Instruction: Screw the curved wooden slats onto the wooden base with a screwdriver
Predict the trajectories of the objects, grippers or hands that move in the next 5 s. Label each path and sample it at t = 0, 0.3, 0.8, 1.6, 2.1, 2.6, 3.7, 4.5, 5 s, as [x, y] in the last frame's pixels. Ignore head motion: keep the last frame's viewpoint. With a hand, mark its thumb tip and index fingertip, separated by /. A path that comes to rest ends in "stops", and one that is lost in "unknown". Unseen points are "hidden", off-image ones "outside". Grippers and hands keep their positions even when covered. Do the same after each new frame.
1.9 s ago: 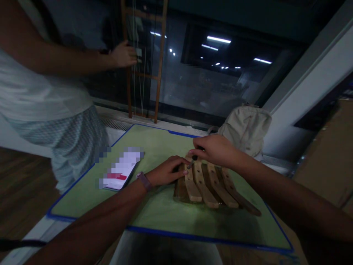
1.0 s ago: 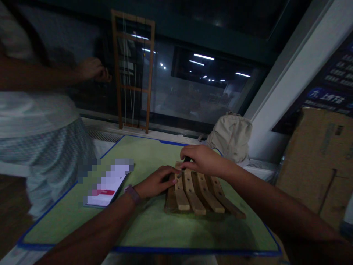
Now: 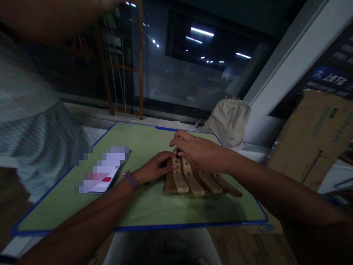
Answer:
short black screwdriver: [179, 152] [185, 146] [182, 141] [179, 149] [175, 149] [179, 148] [185, 145] [187, 142] [187, 143]
right hand: [179, 153]/[171, 149] [177, 148]/[180, 143] [178, 145]/[180, 142] [180, 152]/[172, 151] [180, 151]/[172, 149] [178, 154]/[174, 147] [186, 147]/[182, 145] [183, 145]/[179, 138] [186, 145]/[183, 144]

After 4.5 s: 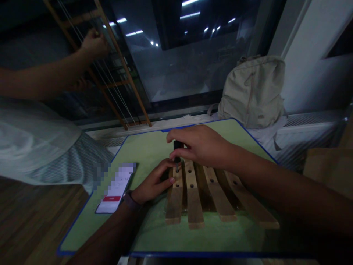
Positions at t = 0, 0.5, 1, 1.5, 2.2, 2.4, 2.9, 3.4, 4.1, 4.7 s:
short black screwdriver: [178, 148] [173, 152] [170, 153] [173, 151] [172, 152] [173, 151] [182, 162] [176, 152] [169, 153] [174, 153]
right hand: [171, 153]/[167, 146] [172, 155]/[167, 154] [172, 157]/[162, 156] [170, 153]/[164, 146] [170, 156]/[167, 153] [170, 154]/[167, 151] [178, 155]/[174, 156] [171, 156]/[165, 151] [169, 156]/[162, 148] [170, 161]/[171, 152]

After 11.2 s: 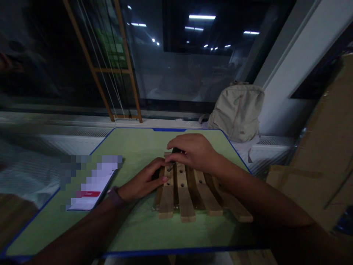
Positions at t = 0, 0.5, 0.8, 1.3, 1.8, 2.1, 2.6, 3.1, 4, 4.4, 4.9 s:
short black screwdriver: [175, 153] [171, 152] [170, 153] [171, 152] [173, 151] [168, 154] [171, 152] [173, 148] [173, 152] stops
right hand: [166, 157]/[167, 149] [167, 159]/[165, 148] [173, 155]/[160, 147] [169, 158]/[163, 148] [168, 159]/[164, 146] [170, 156]/[161, 149] [169, 156]/[164, 147] [171, 150]/[166, 142] [171, 153]/[168, 151] stops

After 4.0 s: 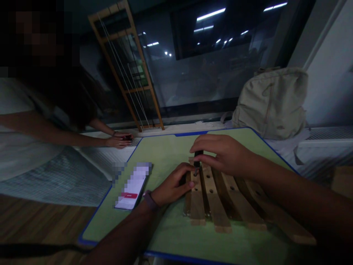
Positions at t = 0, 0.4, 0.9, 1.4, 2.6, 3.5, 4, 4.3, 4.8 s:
right hand: [195, 158]/[192, 156] [196, 157]/[191, 155] [196, 159]/[192, 158] [195, 159]/[184, 149] [196, 156]/[181, 149] [197, 158]/[186, 153] [196, 158]/[190, 154] [197, 160]/[191, 154] [196, 160]/[196, 154]

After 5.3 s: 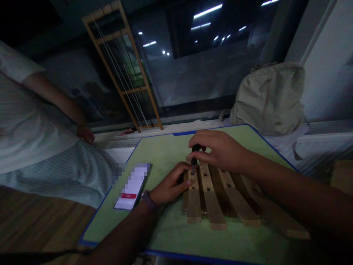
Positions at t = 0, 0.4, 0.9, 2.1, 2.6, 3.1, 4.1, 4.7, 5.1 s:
short black screwdriver: [195, 153] [192, 154] [191, 156] [197, 154] [192, 155] [192, 153] [188, 159] [191, 159] [192, 158]
right hand: [190, 157]/[191, 152] [192, 155]/[184, 150] [192, 158]/[177, 148] [189, 160]/[189, 150] [190, 158]/[181, 147] [192, 157]/[183, 147] [190, 164]/[176, 155] [192, 161]/[181, 154] [193, 160]/[184, 155]

